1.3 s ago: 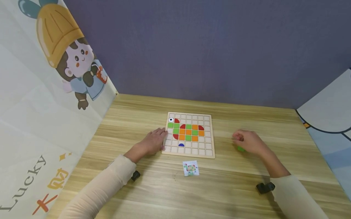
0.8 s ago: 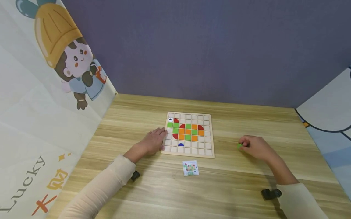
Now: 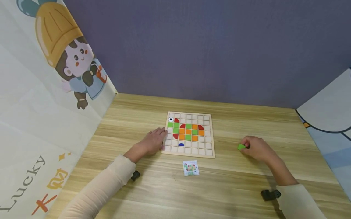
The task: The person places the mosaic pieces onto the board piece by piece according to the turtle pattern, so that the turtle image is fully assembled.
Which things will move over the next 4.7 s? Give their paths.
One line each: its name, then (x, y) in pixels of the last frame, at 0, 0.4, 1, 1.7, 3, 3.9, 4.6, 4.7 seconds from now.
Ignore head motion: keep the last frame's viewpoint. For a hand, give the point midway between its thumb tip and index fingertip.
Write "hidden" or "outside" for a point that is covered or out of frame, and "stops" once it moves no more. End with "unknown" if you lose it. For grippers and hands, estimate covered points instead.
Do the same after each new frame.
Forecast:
green square mosaic tile: (241, 147) (239, 146) (225, 141) (208, 139) (202, 139) stops
right hand: (244, 150) (243, 146) (229, 140) (211, 138) (206, 137) (227, 137) (243, 140) (244, 141)

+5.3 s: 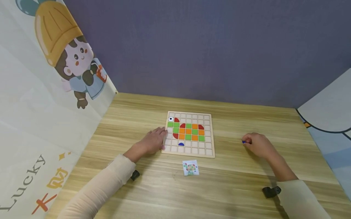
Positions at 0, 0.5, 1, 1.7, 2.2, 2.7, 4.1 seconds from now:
blue semicircle mosaic tile: (244, 142) (244, 142) (243, 141) (235, 138) (224, 137) (213, 139) (205, 139)
right hand: (245, 144) (245, 143) (245, 143) (236, 139) (225, 138) (215, 141) (208, 141)

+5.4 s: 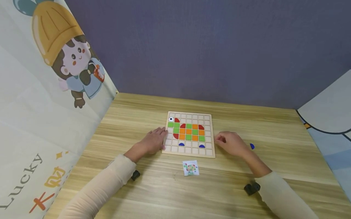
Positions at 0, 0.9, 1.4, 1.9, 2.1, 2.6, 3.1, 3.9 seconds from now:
blue semicircle mosaic tile: (252, 146) (250, 141) (249, 139) (248, 138) (245, 136) (232, 130) (219, 127) (206, 127)
right hand: (218, 142) (249, 142) (252, 140) (250, 140) (247, 139) (234, 133) (221, 129) (209, 129)

